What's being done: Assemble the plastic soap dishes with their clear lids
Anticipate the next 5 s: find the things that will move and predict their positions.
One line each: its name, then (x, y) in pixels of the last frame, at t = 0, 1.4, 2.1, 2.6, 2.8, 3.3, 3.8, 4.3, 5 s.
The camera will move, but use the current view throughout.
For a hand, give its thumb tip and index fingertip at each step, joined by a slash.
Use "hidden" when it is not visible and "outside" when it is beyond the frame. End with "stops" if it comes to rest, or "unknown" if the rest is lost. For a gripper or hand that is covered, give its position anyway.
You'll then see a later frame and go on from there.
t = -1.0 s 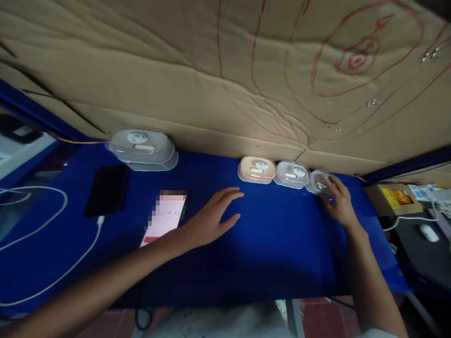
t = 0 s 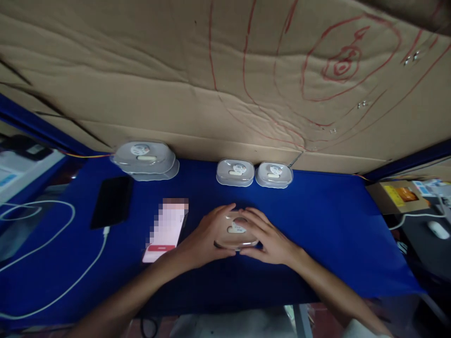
peach soap dish shell: (236, 232) (279, 187) (227, 226) (228, 227) (230, 231) (228, 218) (229, 221) (229, 223) (289, 213)
clear lid with sticker: (237, 227) (255, 201) (255, 201) (255, 201) (252, 201) (258, 195) (236, 217) (234, 220) (291, 210)
cream soap dish tray: (234, 230) (218, 209) (229, 227) (231, 227) (232, 230) (230, 218) (234, 221) (234, 222) (289, 213)
left hand: (232, 252)/(234, 206) (206, 219)/(202, 186) (229, 255)/(217, 197) (224, 243)/(223, 204) (224, 240)/(224, 205) (223, 230)/(218, 199) (229, 243)/(220, 204) (230, 245)/(221, 206) (231, 198)/(235, 176)
right hand: (240, 255)/(233, 224) (293, 198)/(276, 187) (240, 251)/(231, 227) (240, 252)/(235, 219) (258, 216)/(263, 189) (264, 212)/(268, 187) (245, 241)/(243, 211) (243, 245)/(242, 215) (297, 229)/(299, 207)

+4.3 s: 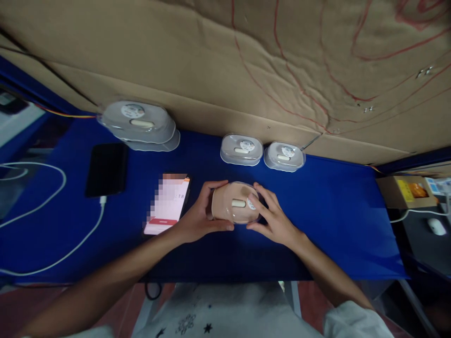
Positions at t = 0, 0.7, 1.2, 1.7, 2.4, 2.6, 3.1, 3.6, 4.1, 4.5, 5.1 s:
peach soap dish shell: (234, 204) (295, 198) (314, 165) (299, 160) stops
gray soap dish shell: (242, 151) (245, 151) (238, 197) (249, 207) (236, 207) (237, 206) (265, 185) (257, 188) (236, 201) (229, 197) (237, 208)
clear lid with sticker: (240, 201) (298, 196) (317, 162) (301, 157) stops
clear lid with sticker: (242, 147) (246, 147) (240, 195) (253, 205) (267, 185) (264, 184) (267, 184) (269, 183) (269, 183) (265, 184) (241, 205)
cream soap dish tray: (239, 203) (295, 198) (313, 166) (297, 161) stops
cream soap dish tray: (242, 151) (245, 152) (238, 197) (250, 206) (237, 207) (239, 207) (229, 214) (228, 194) (237, 199) (231, 196) (240, 208)
left hand: (235, 226)/(226, 185) (238, 177)/(243, 154) (221, 210)/(234, 201) (234, 218)/(240, 193) (233, 224)/(230, 180) (234, 225)/(231, 180) (230, 205)/(224, 176) (221, 188)/(217, 171) (223, 191)/(226, 177) (217, 188)/(219, 177) (225, 191)/(233, 186)
right hand: (247, 226)/(249, 197) (301, 215)/(307, 193) (320, 178)/(321, 164) (252, 228)/(255, 186) (262, 196)/(272, 174) (257, 209)/(259, 187) (280, 200)/(267, 190) (263, 214)/(262, 192) (246, 222)/(238, 200) (264, 201)/(269, 176) (246, 231)/(240, 204)

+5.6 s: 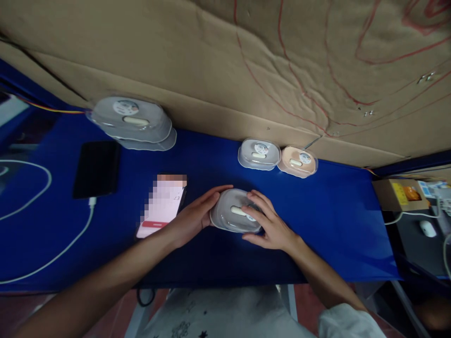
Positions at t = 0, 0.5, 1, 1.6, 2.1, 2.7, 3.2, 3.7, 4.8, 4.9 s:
gray soap dish shell: (259, 156) (259, 156) (259, 156) (257, 159) (235, 194) (233, 227) (234, 225) (229, 218) (237, 210) (243, 207)
gray soap dish shell: (235, 211) (235, 212) (254, 212) (334, 181) (297, 160) stops
clear lid with sticker: (260, 152) (260, 152) (260, 152) (258, 154) (236, 191) (244, 194) (256, 184) (262, 184) stops
clear lid with sticker: (239, 209) (239, 210) (257, 210) (336, 178) (299, 157) stops
cream soap dish tray: (238, 211) (238, 212) (255, 211) (333, 184) (297, 162) stops
cream soap dish tray: (259, 156) (259, 156) (259, 156) (257, 158) (235, 194) (229, 223) (231, 221) (229, 216) (220, 206) (224, 212)
left hand: (222, 191)/(231, 187) (222, 192)/(232, 188) (225, 199)/(228, 187) (246, 176)/(254, 163) (223, 210)/(230, 189) (230, 243)/(230, 185) (229, 247)/(239, 198) (223, 242)/(231, 189) (226, 233)/(221, 177) (225, 234)/(222, 178)
right hand: (243, 238)/(240, 209) (241, 238)/(238, 210) (258, 232)/(257, 209) (335, 195)/(342, 179) (301, 174)/(304, 157) (247, 213)/(249, 185) (250, 222)/(248, 196) (238, 239)/(231, 220) (253, 244)/(243, 214) (256, 240)/(246, 210)

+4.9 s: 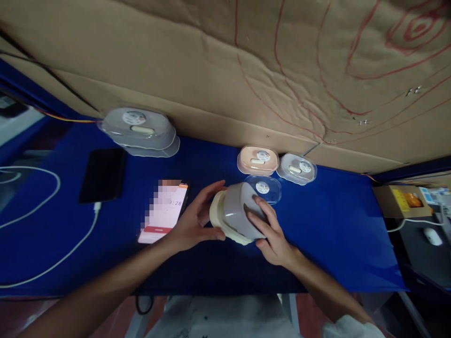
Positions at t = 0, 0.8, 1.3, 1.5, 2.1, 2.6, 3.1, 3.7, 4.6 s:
gray soap dish shell: (243, 212) (234, 216) (264, 231) (303, 218) (286, 227) (284, 226) (279, 227) (304, 219) (298, 169)
peach soap dish shell: (258, 161) (258, 161) (258, 161) (258, 161) (258, 161) (258, 161) (258, 161) (258, 161) (238, 219)
clear lid with sticker: (263, 189) (263, 189) (263, 189) (263, 189) (254, 200) (293, 220) (280, 223) (305, 216) (299, 165)
clear lid with sticker: (259, 157) (259, 157) (259, 157) (259, 157) (259, 157) (259, 157) (259, 157) (259, 157) (240, 216)
cream soap dish tray: (257, 161) (257, 161) (257, 161) (257, 161) (257, 161) (257, 161) (257, 161) (257, 161) (238, 218)
cream soap dish tray: (224, 218) (236, 216) (267, 230) (306, 218) (287, 226) (285, 225) (281, 226) (306, 219) (298, 171)
left hand: (225, 240)/(222, 184) (232, 242)/(229, 186) (236, 232)/(248, 199) (247, 230)/(260, 202) (244, 215)/(245, 197) (262, 247)/(275, 203) (263, 243)/(270, 204) (255, 202)/(266, 179) (218, 232)/(233, 208)
right hand: (255, 246)/(246, 216) (238, 247)/(232, 222) (276, 252)/(267, 236) (308, 239)/(301, 225) (278, 244)/(289, 216) (287, 240)/(295, 209) (275, 247)/(282, 217) (299, 233)/(311, 211) (290, 183)/(299, 161)

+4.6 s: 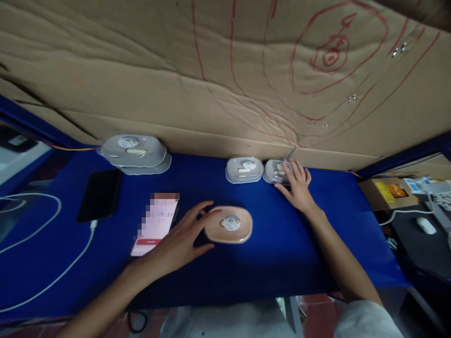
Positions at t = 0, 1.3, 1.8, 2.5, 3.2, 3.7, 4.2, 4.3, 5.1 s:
peach soap dish shell: (228, 225) (228, 225) (227, 222) (238, 210) (225, 221) (225, 223) (225, 225) (228, 224) (307, 180)
clear lid with sticker: (230, 223) (243, 217) (245, 214) (252, 208) (239, 220) (237, 220) (234, 222) (234, 222) (309, 177)
cream soap dish tray: (228, 224) (231, 228) (231, 224) (218, 219) (229, 222) (231, 223) (230, 225) (232, 224) (307, 182)
left hand: (209, 240)/(221, 214) (223, 251)/(220, 203) (222, 239)/(218, 198) (216, 239)/(213, 196) (218, 243)/(218, 199) (221, 249)/(220, 201) (223, 251)/(221, 202) (224, 248)/(222, 201) (240, 191)/(244, 175)
right hand: (275, 186)/(280, 165) (236, 254)/(242, 205) (236, 246)/(245, 203) (244, 236)/(254, 196) (233, 254)/(243, 203) (234, 253)/(241, 202) (230, 261)/(238, 205) (232, 255)/(238, 205) (310, 192)/(314, 177)

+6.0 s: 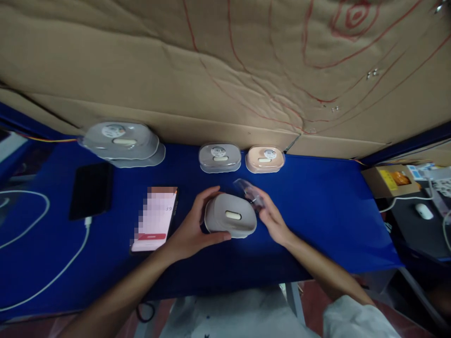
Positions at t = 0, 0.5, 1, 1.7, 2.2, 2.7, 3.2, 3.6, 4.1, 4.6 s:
gray soap dish shell: (220, 159) (220, 159) (220, 159) (220, 159) (220, 159) (220, 159) (220, 159) (220, 159) (221, 159) (236, 200)
gray soap dish shell: (231, 215) (222, 216) (218, 213) (263, 188) (225, 219) (225, 223) (225, 232) (223, 229) (293, 198) (297, 165)
clear lid with sticker: (220, 155) (220, 155) (220, 155) (220, 155) (220, 155) (220, 155) (220, 155) (220, 155) (220, 155) (235, 197)
clear lid with sticker: (249, 193) (237, 215) (252, 195) (243, 207) (235, 217) (235, 220) (234, 229) (229, 226) (296, 196) (298, 162)
cream soap dish tray: (233, 215) (228, 217) (221, 213) (215, 216) (222, 223) (228, 224) (229, 228) (228, 227) (295, 199) (297, 166)
cream soap dish tray: (221, 159) (221, 159) (221, 159) (221, 159) (221, 159) (221, 159) (221, 159) (221, 159) (221, 159) (236, 200)
left hand: (230, 237)/(219, 189) (226, 237)/(218, 192) (217, 234)/(212, 187) (191, 221)/(212, 187) (222, 242)/(219, 191) (231, 258)/(226, 199) (234, 272)/(228, 206) (233, 266)/(226, 202) (222, 191)/(218, 160) (221, 216)/(231, 201)
right hand: (261, 211)/(251, 186) (234, 249)/(237, 199) (248, 219)/(254, 181) (278, 191)/(256, 183) (232, 257)/(239, 196) (232, 269)/(238, 200) (235, 272)/(238, 213) (229, 266)/(233, 207) (291, 211)/(297, 185) (279, 189)/(286, 163)

